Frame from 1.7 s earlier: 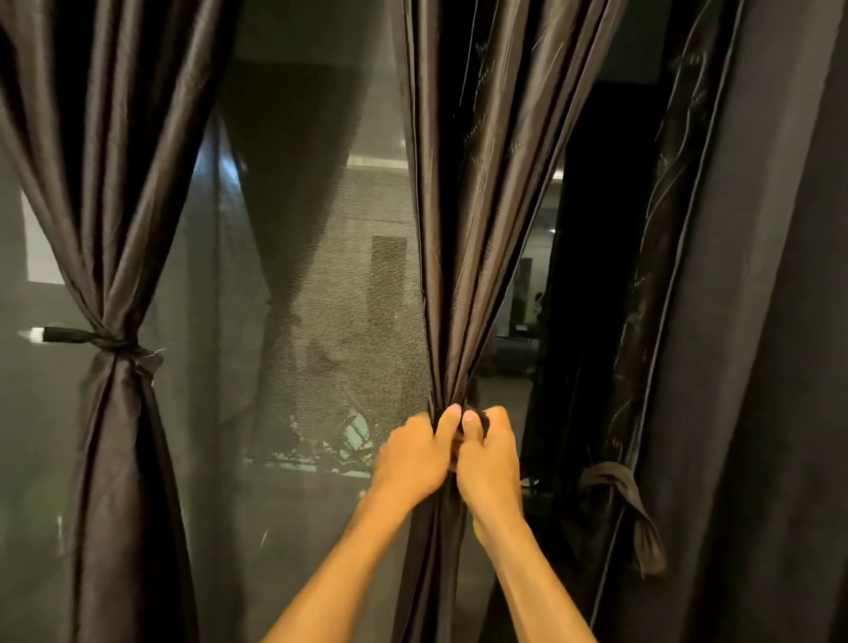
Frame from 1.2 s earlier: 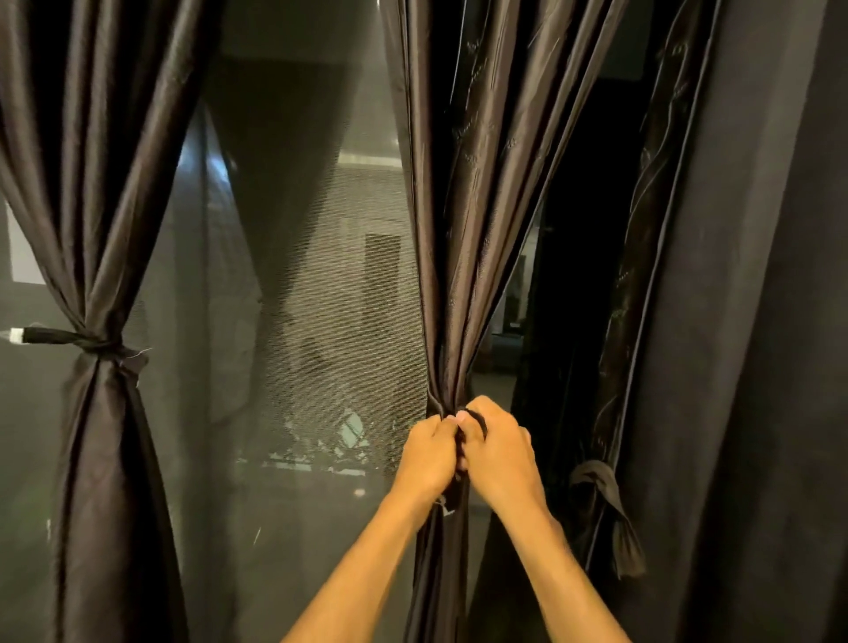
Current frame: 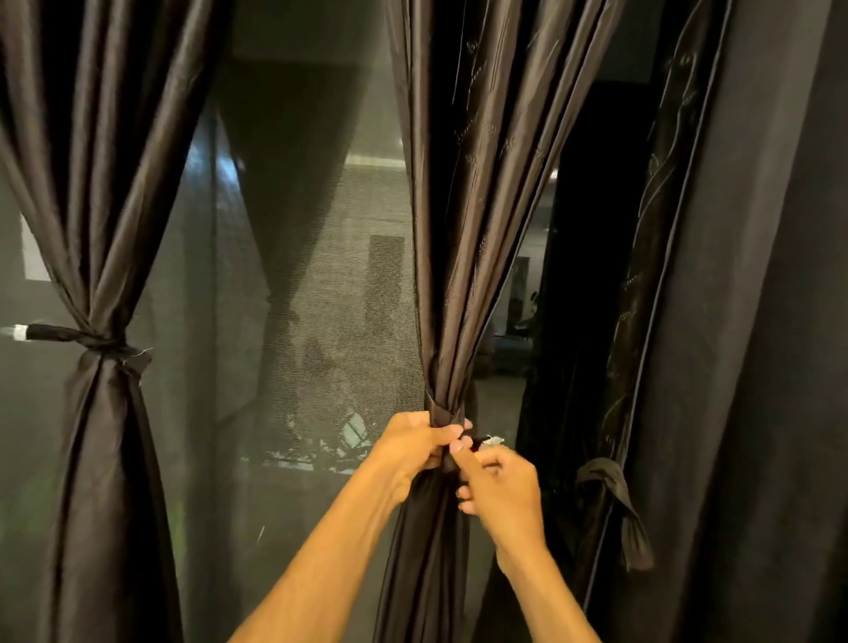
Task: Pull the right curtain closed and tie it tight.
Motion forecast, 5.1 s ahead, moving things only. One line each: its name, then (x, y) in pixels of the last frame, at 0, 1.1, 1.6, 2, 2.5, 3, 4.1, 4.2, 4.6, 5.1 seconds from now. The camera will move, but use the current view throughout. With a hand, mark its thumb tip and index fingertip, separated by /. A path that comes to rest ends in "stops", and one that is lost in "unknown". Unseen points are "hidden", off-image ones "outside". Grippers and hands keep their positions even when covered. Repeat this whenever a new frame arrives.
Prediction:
left hand: (461, 431)/(471, 424) (456, 443)/(462, 442) (458, 444)/(466, 441) (456, 445)/(464, 442) (455, 443)/(462, 444) (443, 436)/(443, 427) (419, 404)/(424, 409) (413, 404)/(415, 409) (420, 409)/(422, 412) (429, 411)/(434, 422)
right hand: (454, 441)/(461, 463) (457, 425)/(453, 419) (463, 430)/(455, 415) (462, 424)/(455, 412) (461, 459)/(447, 421) (458, 443)/(454, 431) (495, 412)/(489, 413) (499, 414)/(492, 415) (500, 422)/(492, 430) (481, 450)/(488, 422)

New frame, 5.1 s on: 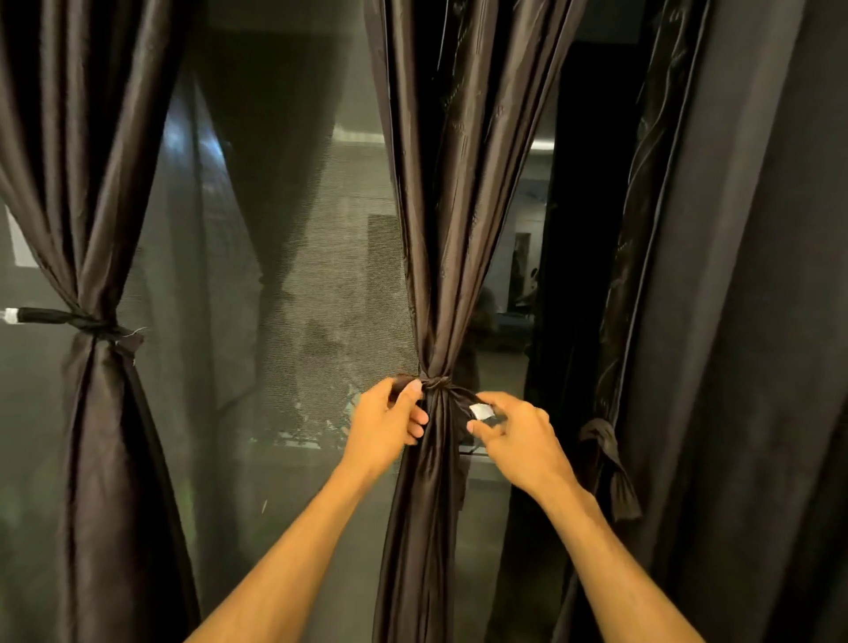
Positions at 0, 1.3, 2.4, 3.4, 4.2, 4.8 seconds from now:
dark brown curtain: (729, 318) (729, 318) outside outside outside outside
brown fabric curtain tie: (606, 444) (606, 444) hidden hidden (672, 525) (694, 532)
left hand: (416, 382)/(421, 393) (571, 473)/(578, 478) (632, 437)/(624, 443) (614, 432)/(601, 432) (652, 443)/(647, 441) (692, 439)/(684, 451)
right hand: (468, 419)/(475, 393) (655, 516)/(642, 519) (657, 452)/(645, 432) (667, 457)/(650, 444) (764, 460)/(755, 444) (697, 461)/(680, 451)

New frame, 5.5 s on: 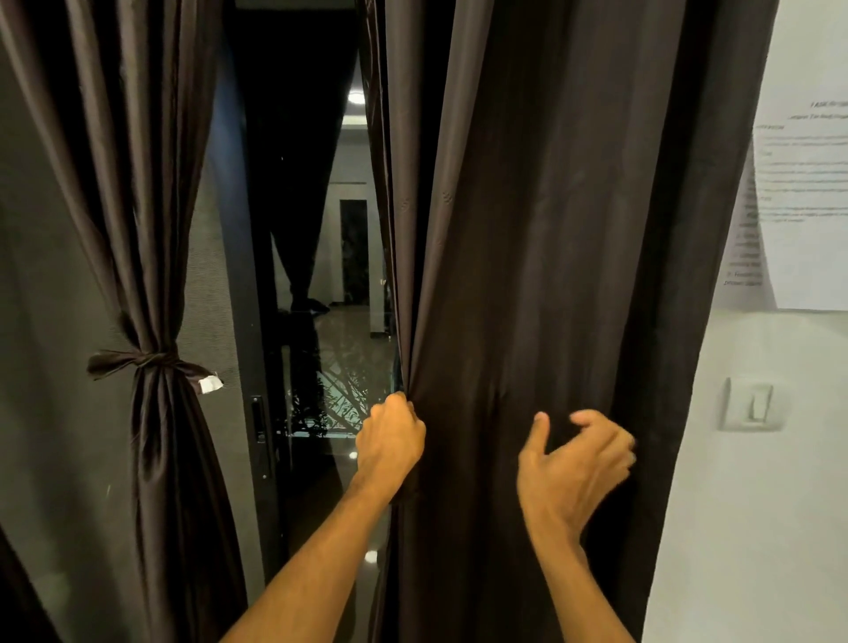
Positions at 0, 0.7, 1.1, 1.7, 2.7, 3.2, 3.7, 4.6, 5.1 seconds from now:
dark brown curtain: (543, 292) (529, 289) (532, 293) (532, 298) (491, 280) (480, 281) (474, 276) (482, 276) (486, 276)
brown fabric curtain tie: hidden hidden hidden hidden hidden (449, 389) (472, 476) (493, 431) (494, 412)
left hand: (405, 402)/(401, 407) (446, 413)/(445, 421) (471, 400)/(456, 424) (447, 399)/(440, 411) (477, 407)/(470, 416) (527, 378)/(460, 391) (510, 369)/(480, 392) (512, 377)/(491, 391) (510, 389)/(458, 407)
right hand: (543, 419)/(577, 418) (469, 431)/(468, 408) (453, 442)/(448, 436) (528, 448)/(568, 431) (466, 448)/(462, 440) unknown

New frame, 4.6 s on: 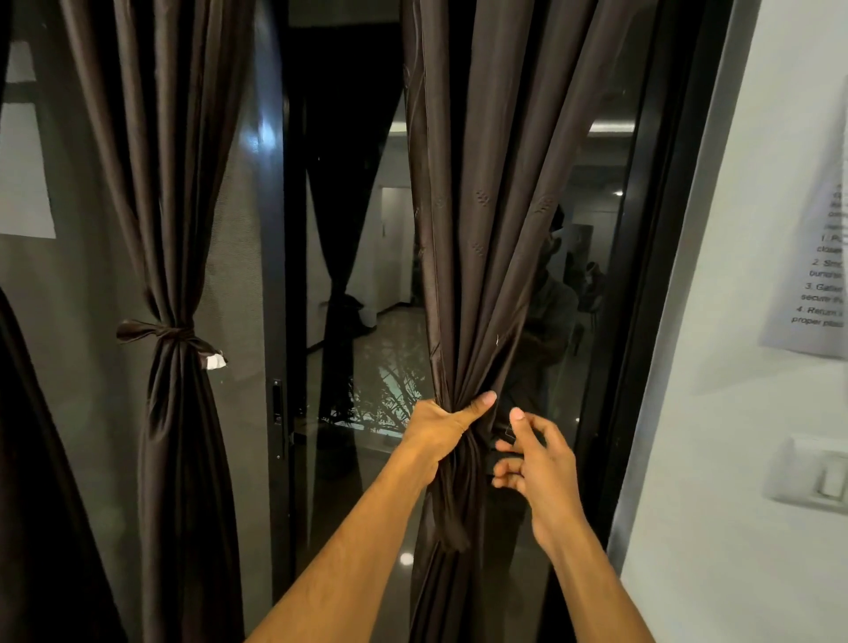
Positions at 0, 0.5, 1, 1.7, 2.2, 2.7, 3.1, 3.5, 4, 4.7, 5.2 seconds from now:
dark brown curtain: (480, 285) (485, 285) (487, 285) (498, 286) (497, 288) (495, 288) (490, 289) (498, 292) (489, 297) stops
brown fabric curtain tie: (470, 451) (477, 431) (467, 428) (485, 428) (498, 442) (469, 429) (461, 427) (473, 445) (467, 440) (469, 427) (469, 428)
left hand: (496, 396)/(479, 408) (493, 409)/(445, 419) (471, 439)/(478, 456) (485, 416)/(482, 440) (493, 440)/(496, 445) (491, 446)/(492, 449) (477, 449)/(481, 455) (470, 444)/(453, 437) (452, 442)/(465, 443) (423, 418)/(424, 425) (428, 436)/(430, 441)
right hand: (510, 414)/(505, 420) (498, 418)/(482, 429) (489, 420)/(478, 439) (497, 449)/(481, 469) (497, 451)/(513, 438) (488, 431)/(476, 415) (473, 432)/(466, 419) (471, 459)/(471, 443) (485, 456)/(465, 436) (522, 427)/(519, 433) (514, 446)/(509, 449)

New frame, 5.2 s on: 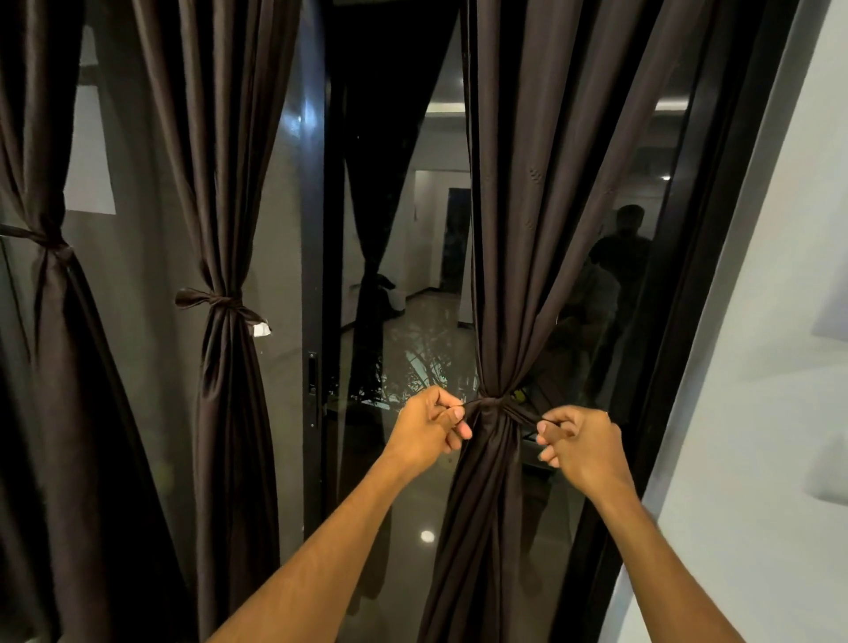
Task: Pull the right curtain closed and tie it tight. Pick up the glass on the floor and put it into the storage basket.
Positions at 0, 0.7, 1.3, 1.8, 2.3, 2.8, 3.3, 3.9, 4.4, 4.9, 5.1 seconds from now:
dark brown curtain: (521, 278) (461, 616) stops
left hand: (457, 409)/(459, 413) (459, 456)/(465, 464) (461, 563)/(470, 568) outside outside outside outside outside outside outside outside
right hand: (542, 424)/(537, 426) (524, 480)/(513, 479) (521, 584)/(516, 587) outside outside outside outside outside outside outside outside

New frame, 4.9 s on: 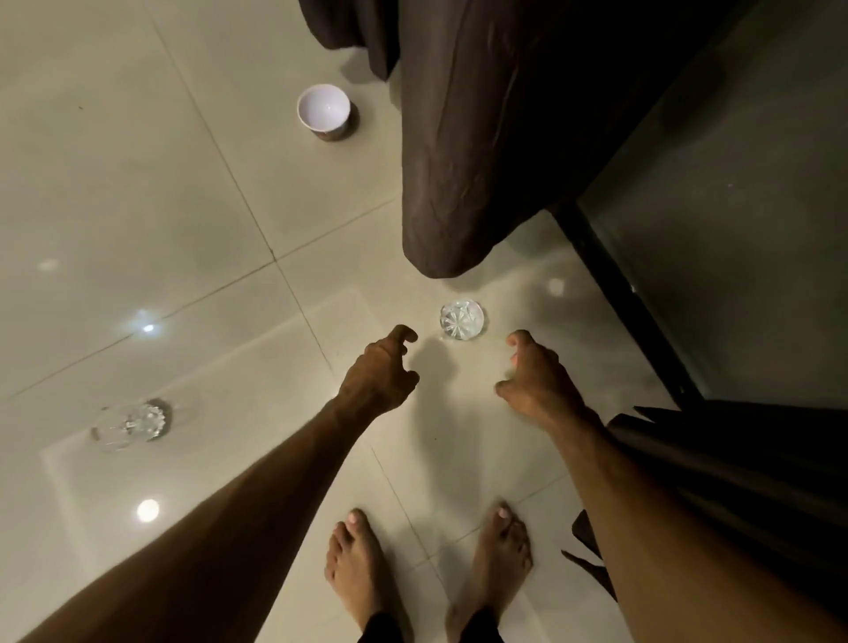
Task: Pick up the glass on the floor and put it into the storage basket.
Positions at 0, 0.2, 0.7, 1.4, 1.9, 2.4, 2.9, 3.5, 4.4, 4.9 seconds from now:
clear cut-pattern drinking glass: (461, 320) (461, 320) (459, 320) (526, 505) hidden hidden hidden hidden hidden outside
left hand: (414, 374)/(414, 338) (426, 366)/(422, 323) (465, 346)/(449, 308) outside/(468, 449) unknown
right hand: (504, 385)/(510, 338) (490, 366)/(499, 322) (453, 343)/(472, 306) outside/(583, 466) unknown

